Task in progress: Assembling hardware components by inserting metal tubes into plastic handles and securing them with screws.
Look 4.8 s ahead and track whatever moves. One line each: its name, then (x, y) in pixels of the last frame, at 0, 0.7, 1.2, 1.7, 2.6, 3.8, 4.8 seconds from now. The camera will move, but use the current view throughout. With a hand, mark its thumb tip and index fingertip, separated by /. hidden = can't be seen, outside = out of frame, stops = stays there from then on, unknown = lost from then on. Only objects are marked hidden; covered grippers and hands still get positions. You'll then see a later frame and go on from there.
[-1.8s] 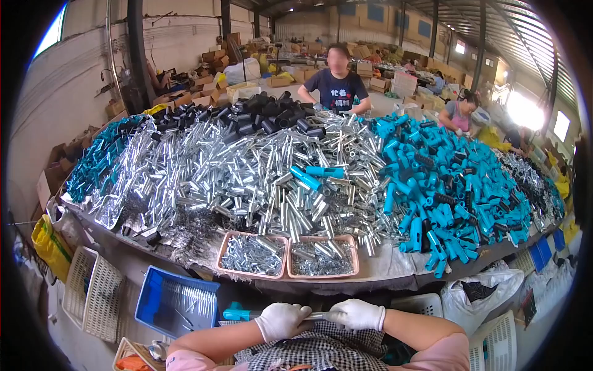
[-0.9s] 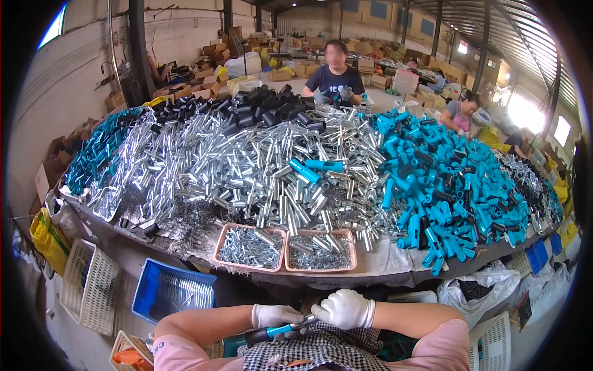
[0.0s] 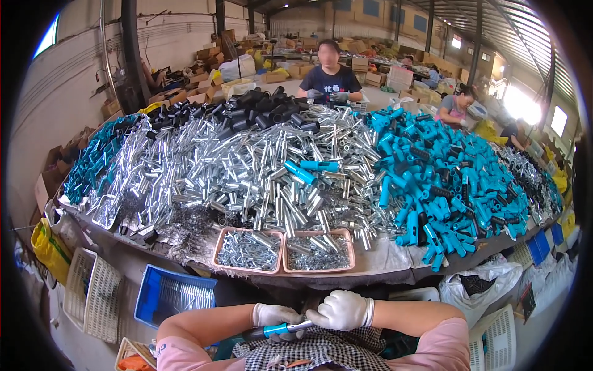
teal and black handled tool with metal shaft: (269, 331) (280, 323) (277, 306) (275, 314) (271, 334) (279, 320) (264, 290)
left hand: (301, 318)/(298, 336) (309, 325)/(302, 322) (300, 320)/(295, 312) (302, 327)/(296, 319) (307, 335)/(300, 337) (304, 325)/(299, 322) (233, 268)/(243, 271)
right hand: (321, 322)/(316, 313) (319, 325)/(324, 314) (313, 310)/(319, 328) (315, 320)/(324, 335) (326, 336)/(328, 321) (313, 320)/(319, 316) (301, 327)/(291, 288)

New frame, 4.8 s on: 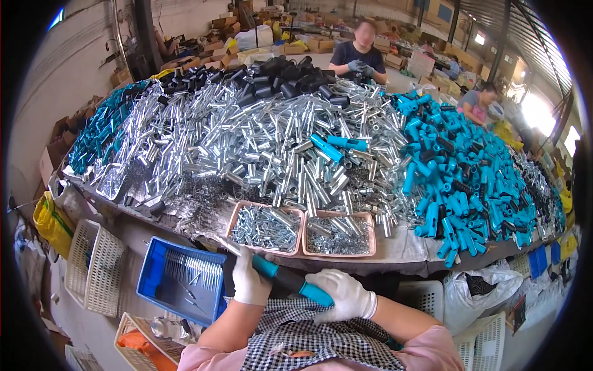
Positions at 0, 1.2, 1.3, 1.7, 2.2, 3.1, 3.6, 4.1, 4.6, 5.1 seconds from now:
teal and black handled tool with metal shaft: (280, 275) (335, 302) (334, 298) hidden hidden (346, 305) (446, 307) hidden hidden hidden
left hand: (247, 248)/(257, 252) (329, 283)/(337, 284) (325, 278)/(334, 280) (315, 268)/(318, 268) (316, 283)/(316, 280) (314, 275)/(319, 280) (313, 288)/(311, 277) (295, 294)/(289, 287) (309, 304)/(305, 297) (367, 294)/(375, 275)
right hand: (316, 316)/(309, 274) (330, 292)/(329, 295) (329, 288)/(327, 291) (304, 272)/(301, 274) (285, 278)/(283, 281) (361, 324)/(351, 308) (450, 318)/(451, 313) (426, 300)/(432, 297) (425, 299)/(426, 293) (370, 301)/(366, 291)

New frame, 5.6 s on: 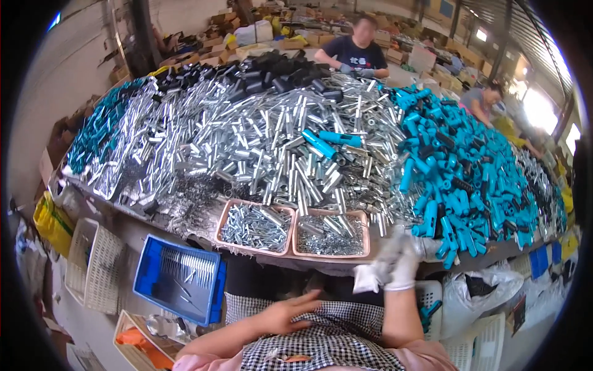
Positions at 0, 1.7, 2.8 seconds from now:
right hand: (405, 233)/(399, 245) (394, 235)/(396, 236) (392, 236)/(393, 237)

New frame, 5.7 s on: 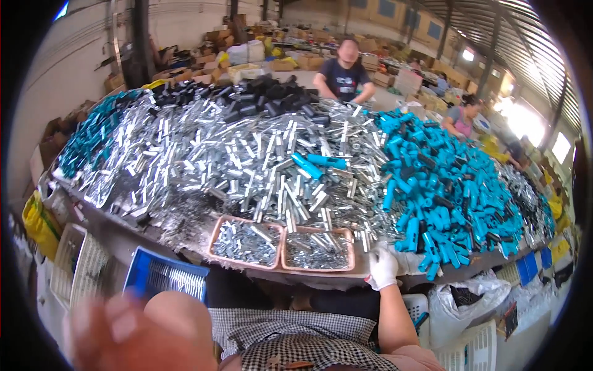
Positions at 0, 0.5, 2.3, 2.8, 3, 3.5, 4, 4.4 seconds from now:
right hand: (372, 253)/(373, 253) (373, 251)/(374, 251) (374, 250)/(374, 248) (397, 243)/(394, 243) (399, 240)/(394, 242) (361, 245)/(357, 251) (340, 273)/(346, 265) (297, 302)/(309, 290)

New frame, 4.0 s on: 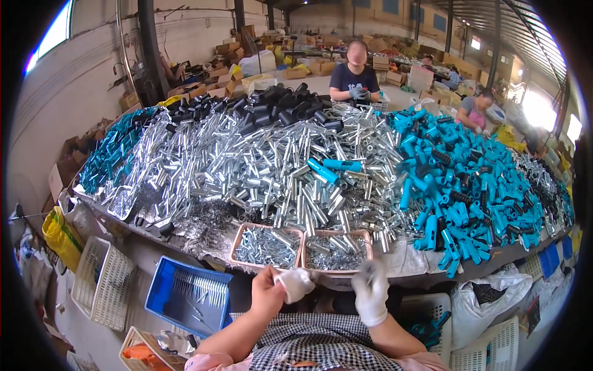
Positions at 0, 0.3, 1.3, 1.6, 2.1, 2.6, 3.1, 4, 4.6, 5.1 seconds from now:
steel socket tube: (283, 237) (283, 237) (283, 237) (283, 237) (283, 237) (283, 237) (283, 237) (283, 237) (284, 239) (324, 255)
left hand: (288, 278)/(279, 281) (322, 299)/(309, 299) (327, 273)/(334, 255) (333, 279)/(334, 264) (322, 259)/(330, 261) (306, 232)/(325, 223) (287, 220)/(302, 217) (284, 259)/(287, 246) (277, 246)/(280, 232) (318, 265)/(317, 253)
right hand: (357, 275)/(363, 266) (315, 304)/(327, 292) (311, 304)/(317, 300) (306, 308)/(310, 302) (298, 310)/(300, 303) (289, 298)/(292, 294) (282, 286)/(285, 280) (276, 309)/(279, 305) (342, 284)/(326, 278) (325, 267)/(324, 249)

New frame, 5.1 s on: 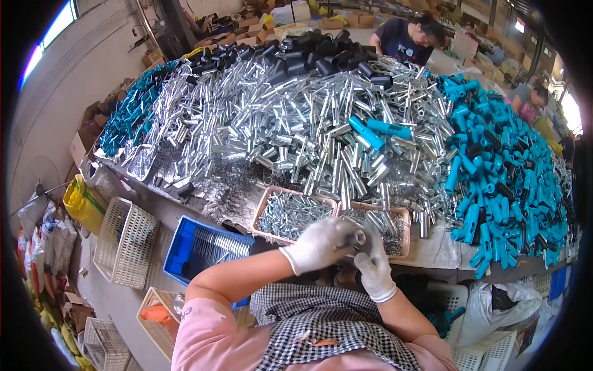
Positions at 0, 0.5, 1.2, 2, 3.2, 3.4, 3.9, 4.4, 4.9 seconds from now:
steel socket tube: (359, 238) (363, 270) (351, 284) (394, 268) (337, 298) (339, 301) (343, 291) (342, 284) (324, 289)
thin steel rod: hidden (301, 152) (349, 273) (383, 247) (326, 294) (326, 292) (329, 287) (331, 282) (305, 286)
left hand: (350, 248)/(350, 233) (328, 174)/(311, 163) (338, 279)/(358, 263) (341, 236)/(352, 223) (335, 307)/(332, 303) (335, 310)/(331, 298) (240, 259)/(239, 262) (256, 254)/(253, 254) (256, 256)/(253, 257)
right hand: (358, 254)/(359, 229) (358, 264)/(351, 254) (339, 294)/(340, 280) (399, 279)/(404, 277) (344, 308)/(336, 285) (338, 304)/(332, 278) (343, 299)/(343, 288) (341, 293)/(341, 283) (317, 297)/(319, 286)

